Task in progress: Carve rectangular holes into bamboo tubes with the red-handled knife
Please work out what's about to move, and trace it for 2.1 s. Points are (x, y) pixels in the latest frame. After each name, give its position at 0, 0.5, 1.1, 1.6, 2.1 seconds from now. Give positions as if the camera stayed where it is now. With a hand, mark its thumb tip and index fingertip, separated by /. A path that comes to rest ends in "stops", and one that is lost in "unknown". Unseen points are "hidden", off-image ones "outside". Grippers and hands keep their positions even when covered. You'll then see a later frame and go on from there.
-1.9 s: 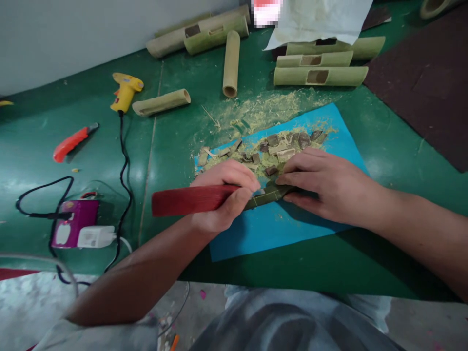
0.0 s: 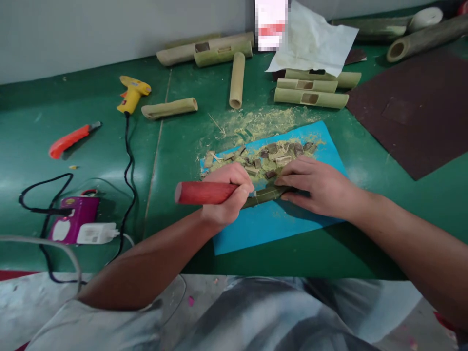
red-handled carving knife: (214, 193) (231, 193) (230, 196) (216, 197) (213, 195)
left hand: (253, 183)/(248, 196) (267, 188)/(267, 192) (269, 189)/(267, 198) (254, 187)/(253, 198) (253, 185)/(251, 198)

